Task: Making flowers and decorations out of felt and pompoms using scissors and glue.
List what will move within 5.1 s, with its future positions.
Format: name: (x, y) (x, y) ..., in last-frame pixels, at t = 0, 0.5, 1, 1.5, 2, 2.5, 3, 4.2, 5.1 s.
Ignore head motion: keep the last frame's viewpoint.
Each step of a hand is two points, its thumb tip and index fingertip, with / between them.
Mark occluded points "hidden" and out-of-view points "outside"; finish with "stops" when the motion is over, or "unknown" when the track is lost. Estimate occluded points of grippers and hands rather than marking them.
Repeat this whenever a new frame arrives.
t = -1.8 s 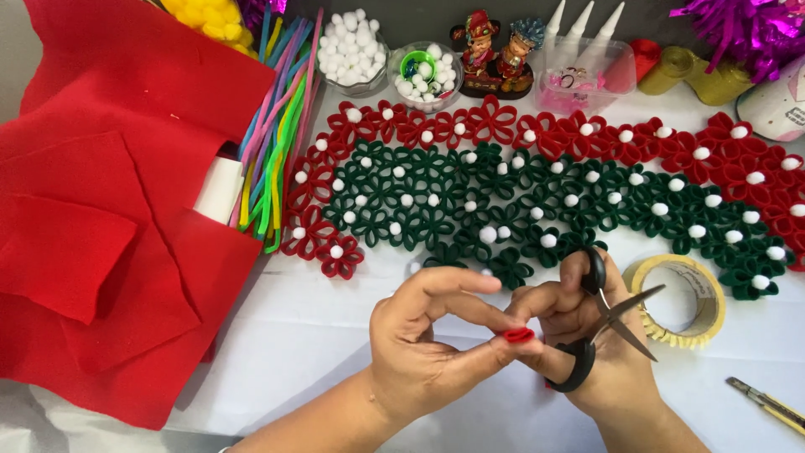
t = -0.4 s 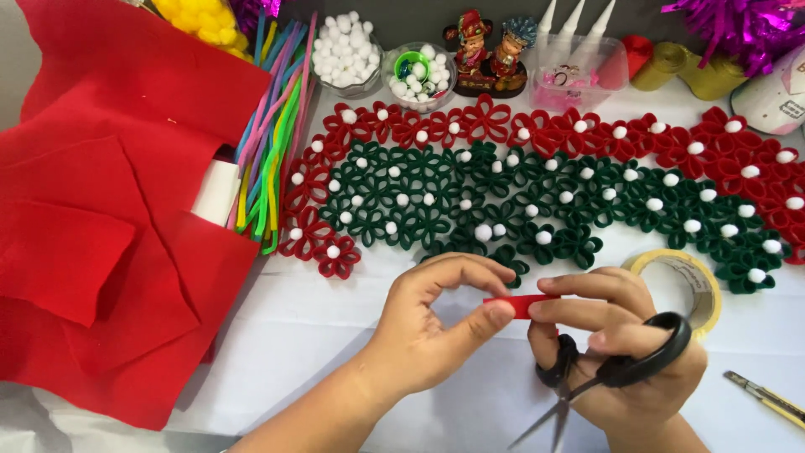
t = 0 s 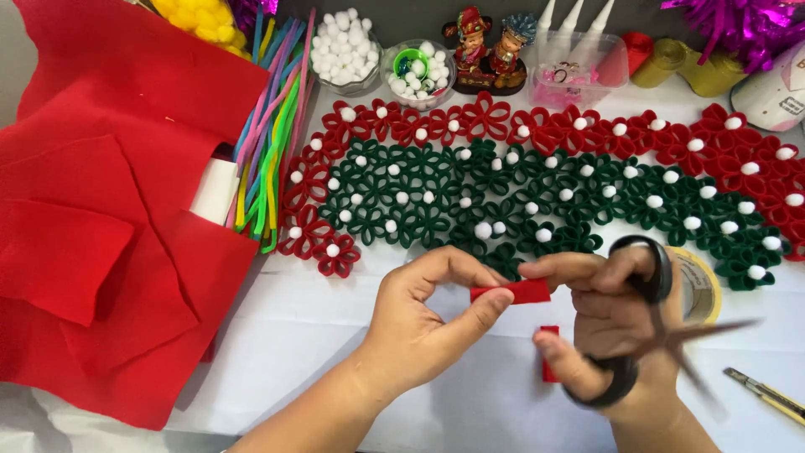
black-handled scissors: (657, 337) (623, 292) (622, 292) (639, 313) (622, 334) (637, 305) (595, 306) (600, 303) (589, 314)
folded red felt strip: (512, 293) (512, 299) (512, 300) (512, 301) (515, 298) (514, 304) (501, 322) (509, 316) (500, 319)
left hand: (502, 306)/(493, 298) (497, 296)/(491, 264) (499, 296)/(500, 276) (492, 317)/(505, 288) (504, 317)/(507, 292) (511, 322)/(502, 292) (518, 340)/(490, 286) (514, 338)/(478, 320) (508, 327)/(466, 333)
right hand: (543, 345)/(609, 287) (536, 305)/(602, 268) (537, 304)/(602, 270) (546, 320)/(614, 277) (535, 331)/(616, 284) (539, 322)/(605, 276) (512, 336)/(563, 285) (517, 339)/(564, 286) (502, 345)/(556, 291)

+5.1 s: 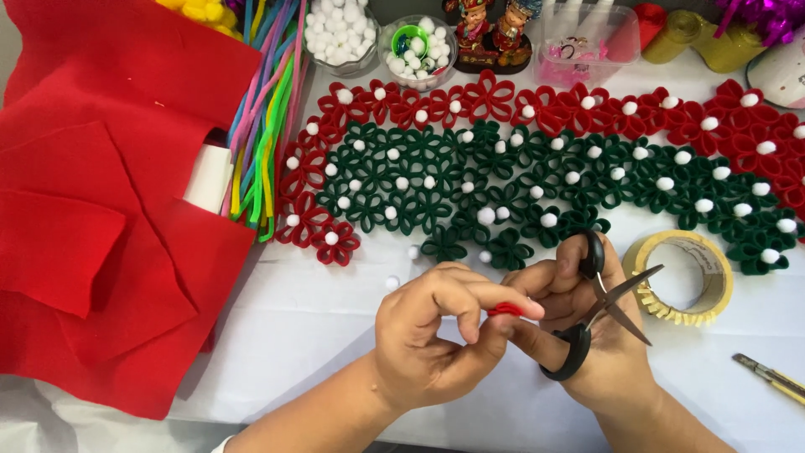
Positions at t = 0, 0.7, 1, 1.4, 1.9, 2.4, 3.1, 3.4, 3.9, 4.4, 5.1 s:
black-handled scissors: (600, 303) (601, 295) (601, 297) (615, 283) (626, 297) (650, 316) (614, 345) (604, 348) (616, 349) (643, 349) (519, 346)
folded red felt strip: (506, 310) (513, 313) (512, 313) (523, 298) (516, 284) (503, 281) (514, 297) (511, 293) (510, 292) (483, 244) (472, 233)
left hand: (514, 318)/(469, 326) (519, 318)/(469, 338) (517, 319)/(464, 343) (522, 329)/(534, 331) (515, 305)/(527, 282) (495, 275)/(508, 248) (505, 286)/(524, 270) (504, 282)/(521, 267) (503, 280)/(520, 262) (481, 271)/(488, 227) (472, 269)/(472, 215)
right hand: (508, 335)/(565, 278) (513, 336)/(562, 276) (511, 336)/(560, 278) (532, 332)/(571, 264) (523, 331)/(589, 272) (542, 328)/(614, 280) (515, 336)/(593, 288) (511, 333)/(596, 289) (515, 331)/(606, 289) (532, 372)/(580, 291) (521, 410)/(490, 388)

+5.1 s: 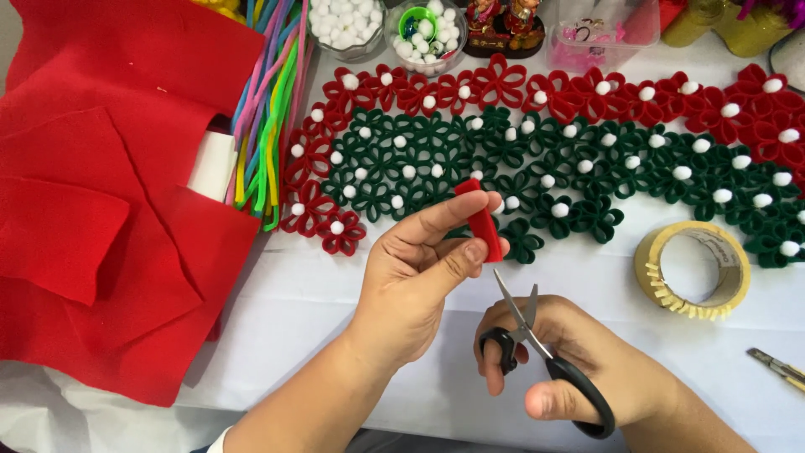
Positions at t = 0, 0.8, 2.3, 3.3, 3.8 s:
black-handled scissors: (528, 337) (538, 319) (618, 322) (668, 292) (670, 290)
folded red felt strip: (481, 221) (512, 250) (523, 265) (560, 276) (539, 273)
left hand: (479, 258)/(481, 204) (506, 284)/(516, 245) (516, 296)/(526, 260) (541, 294)/(539, 275) (538, 297)/(536, 249)
right hand: (529, 402)/(497, 379) (528, 390)/(497, 324) (633, 397)/(579, 368) (559, 295)/(630, 258) (560, 298)/(633, 255)

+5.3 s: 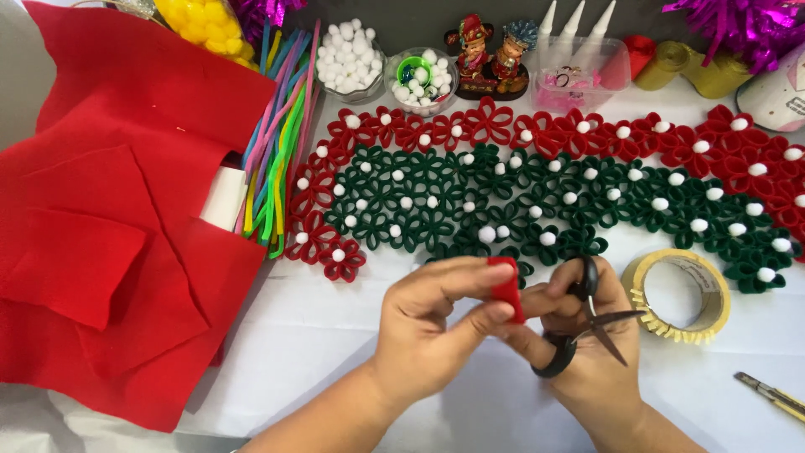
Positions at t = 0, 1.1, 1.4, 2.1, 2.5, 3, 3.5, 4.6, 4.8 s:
black-handled scissors: (589, 323) (508, 355) (506, 351) (526, 359) (521, 355) (533, 356) (540, 357) (587, 295) (560, 328)
folded red felt strip: (506, 289) (466, 251) (466, 252) (495, 286) (499, 293) (514, 309) (524, 315) (512, 319) (538, 377)
left hand: (505, 316)/(503, 276) (463, 280)/(454, 225) (463, 280)/(454, 226) (490, 312)/(486, 267) (496, 322)/(490, 276) (509, 337)/(505, 296) (516, 341)/(520, 309) (511, 349)/(519, 268) (487, 310)/(486, 262)
right hand: (503, 342)/(554, 296) (489, 425)/(490, 409) (491, 419)/(486, 392) (513, 417)/(494, 391) (510, 416)/(520, 387) (523, 414)/(520, 399) (532, 403)/(532, 400) (545, 331)/(580, 278) (582, 355)/(554, 325)

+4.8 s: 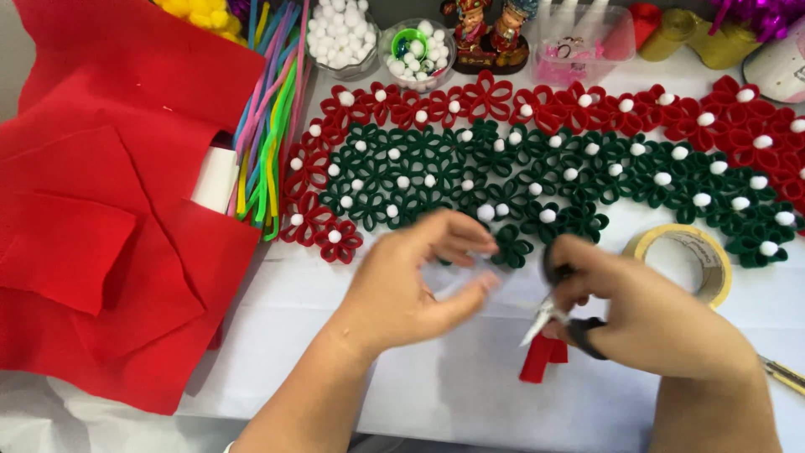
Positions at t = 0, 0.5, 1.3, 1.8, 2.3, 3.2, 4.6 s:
black-handled scissors: (560, 308) (565, 304) (439, 365) stops
folded red felt strip: (537, 357) (509, 351) stops
small white pompom: hidden (386, 284) (386, 284) hidden hidden (449, 298) (517, 245)
small white pompom: hidden (406, 254) (406, 254) (415, 242) (416, 268) hidden hidden
left hand: (484, 291)/(482, 242) (380, 209)/(348, 179) (376, 237)/(385, 212) (383, 294)/(403, 253) (399, 280)/(401, 258) (438, 314)/(447, 295) (429, 259)/(448, 242)
right hand: (582, 334)/(553, 305) (540, 385)/(525, 261) (474, 384)/(449, 333) (465, 367)/(450, 324) (464, 365)/(450, 324) (470, 353)/(475, 313) (521, 258)/(529, 244)

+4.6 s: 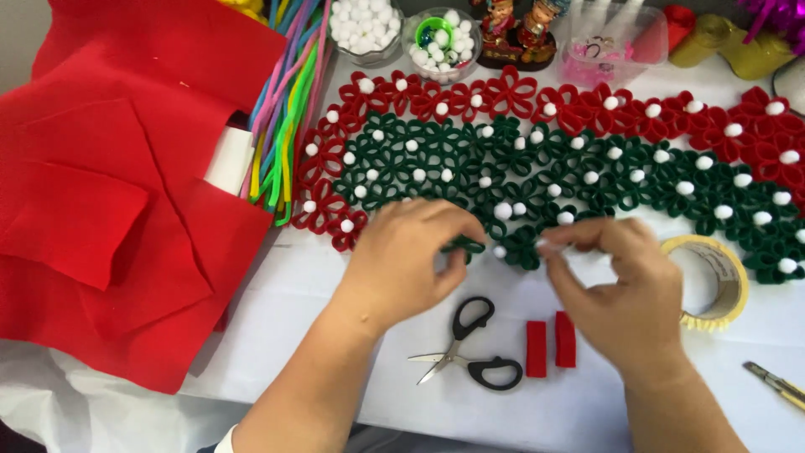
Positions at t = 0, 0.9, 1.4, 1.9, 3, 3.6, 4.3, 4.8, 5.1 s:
small white pompom: (545, 247) (528, 245) stops
small white pompom: hidden (550, 252) (467, 240) stops
small white pompom: (499, 252) (499, 252) (499, 252) (499, 252) hidden (498, 285) (631, 230) (748, 183) (763, 167)
left hand: (455, 255)/(477, 239) (486, 274)/(498, 229) (466, 247)/(467, 235) (456, 252)/(464, 237) (389, 243)/(400, 255) (396, 243)/(405, 258) (401, 243)/(409, 258) (462, 286)/(460, 296) (504, 323)/(496, 329)
right hand: (548, 260)/(558, 246) (543, 270)/(566, 249) (561, 266)/(580, 240) (575, 257)/(588, 245) (509, 284)/(497, 270) (511, 292)/(498, 274) (563, 275)/(561, 251) (737, 188)/(754, 178) (772, 200)/(757, 182)

